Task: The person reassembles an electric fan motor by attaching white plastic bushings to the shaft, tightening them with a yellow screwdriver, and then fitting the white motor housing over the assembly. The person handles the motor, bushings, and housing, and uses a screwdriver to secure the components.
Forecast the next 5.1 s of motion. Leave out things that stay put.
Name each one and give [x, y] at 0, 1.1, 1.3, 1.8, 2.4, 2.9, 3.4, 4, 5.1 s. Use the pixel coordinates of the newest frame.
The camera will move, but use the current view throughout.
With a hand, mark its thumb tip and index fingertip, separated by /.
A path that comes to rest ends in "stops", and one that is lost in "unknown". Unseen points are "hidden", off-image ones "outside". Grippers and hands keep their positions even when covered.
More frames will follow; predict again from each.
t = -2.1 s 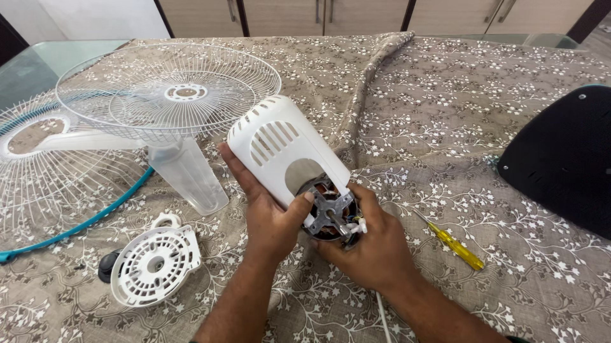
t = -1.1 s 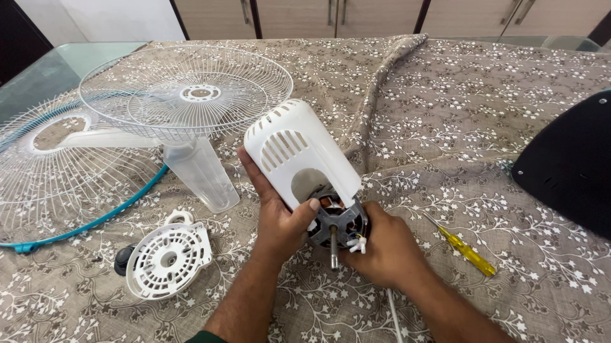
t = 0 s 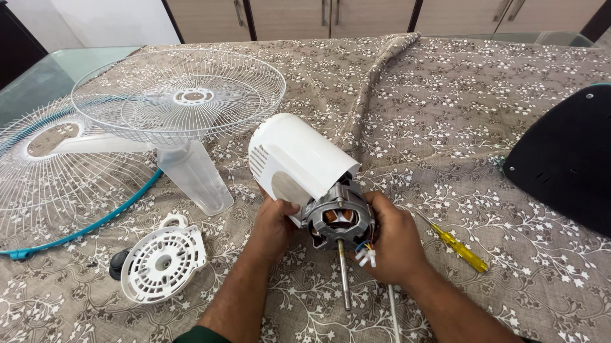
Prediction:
white plastic motor housing: [299, 160] [298, 162] [285, 156] [314, 173] [286, 172] [290, 178] [264, 167] [304, 161] [330, 175]
metal fan motor with shaft and bracket: [340, 216] [340, 216] [338, 216] [364, 204] [354, 200] [338, 217] [330, 225] [397, 171] [390, 181]
left hand: [292, 206]/[300, 198] [272, 171]/[269, 163] [262, 174]/[252, 158] [277, 176]/[259, 168] [263, 179]/[246, 170] [256, 180]/[259, 163] [226, 180]/[248, 159] [289, 190]/[249, 148] [305, 189]/[282, 168]
right hand: [343, 239]/[353, 207] [344, 239]/[361, 197] [349, 239]/[358, 204] [367, 229]/[386, 193] [364, 233]/[382, 193] [353, 244]/[362, 201] [356, 248]/[356, 205] [401, 195]/[373, 187] [391, 188]/[363, 199]

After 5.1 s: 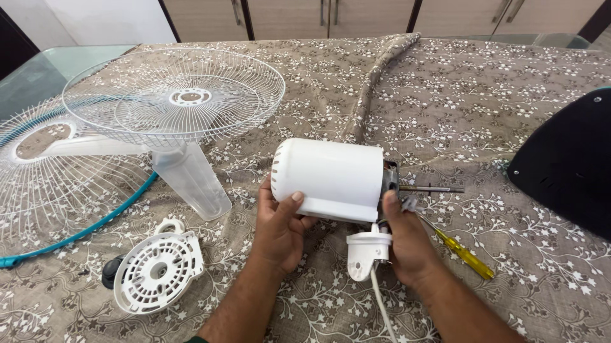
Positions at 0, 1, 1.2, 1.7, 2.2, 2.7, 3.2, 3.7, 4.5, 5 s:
white plastic motor housing: [328, 179] [344, 185] [362, 175] [374, 195] [363, 196] [352, 195] [330, 181] [309, 166] [335, 173] [329, 185]
metal fan motor with shaft and bracket: [390, 185] [348, 238] [362, 239] [406, 257] [387, 253] [378, 254] [373, 223] [359, 201] [381, 222] [379, 219]
left hand: [303, 194]/[279, 172] [330, 216]/[285, 178] [346, 228]/[299, 168] [371, 254]/[319, 174] [332, 224]/[307, 178] [335, 228]/[292, 178] [310, 200]/[286, 184] [303, 204]/[270, 178] [358, 238]/[294, 183] [326, 211]/[289, 190]
right hand: [391, 192]/[363, 202] [410, 188]/[359, 189] [419, 180]/[376, 181] [435, 175]/[389, 175] [425, 190]/[388, 187] [406, 193]/[381, 190] [395, 184]/[386, 174] [372, 199]/[359, 216] [384, 195]/[367, 202] [379, 200]/[371, 203]

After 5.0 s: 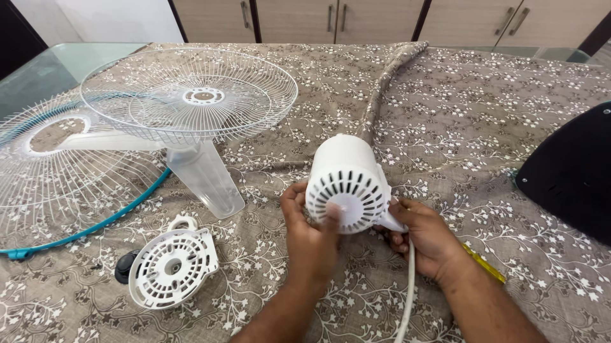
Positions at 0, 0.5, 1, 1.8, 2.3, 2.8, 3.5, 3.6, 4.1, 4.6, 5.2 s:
white plastic motor housing: [347, 184] [347, 188] [372, 190] [338, 209] [335, 204] [339, 206] [346, 206] [348, 204] stops
metal fan motor with shaft and bracket: [390, 220] [391, 207] hidden hidden hidden hidden hidden hidden hidden hidden hidden
left hand: [345, 208]/[306, 188] [341, 210]/[313, 186] [360, 230]/[329, 176] [315, 238]/[323, 222] [329, 268]/[327, 220] [322, 202]/[299, 169] [295, 189]/[297, 190] [298, 195]/[285, 182] [312, 196]/[309, 154] [324, 207]/[313, 165] [322, 200]/[312, 160]
right hand: [392, 202]/[383, 204] [396, 202]/[391, 193] [428, 213]/[392, 185] [371, 261]/[375, 178] [383, 238]/[358, 171] [346, 265]/[403, 193] [372, 251]/[393, 171] [363, 254]/[400, 168] [356, 249]/[385, 183] [358, 237]/[392, 186] [361, 234]/[391, 184]

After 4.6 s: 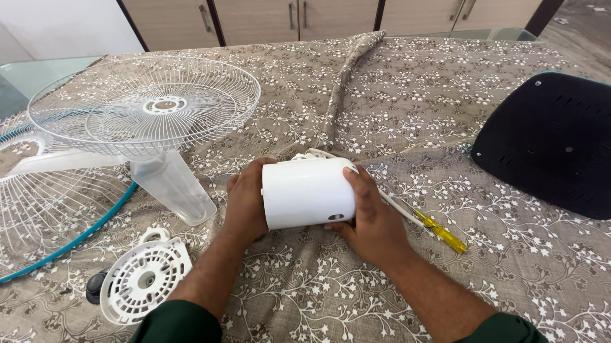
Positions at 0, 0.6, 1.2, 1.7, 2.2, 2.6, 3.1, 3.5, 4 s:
white plastic motor housing: [309, 192] [309, 190] [307, 192] [308, 194] [306, 194] [309, 193] [304, 204] stops
round white slotted motor cover plate: [145, 279] [145, 279] [145, 279] [145, 279] [145, 279] [145, 279] [145, 279] [160, 273] [131, 261]
left hand: [290, 200]/[273, 161] [286, 194]/[270, 155] [282, 221]/[260, 158] [295, 221]/[247, 152] [288, 218]/[250, 142] [290, 214]/[249, 142] [255, 244]/[217, 198] [181, 298]/[153, 271] [121, 295]/[108, 281]
right hand: [324, 224]/[347, 171] [327, 222]/[346, 169] [332, 220]/[348, 172] [324, 228]/[345, 170] [325, 229]/[343, 169] [324, 229]/[345, 168] [310, 244]/[347, 177] [248, 329]/[244, 300] [239, 334]/[243, 301]

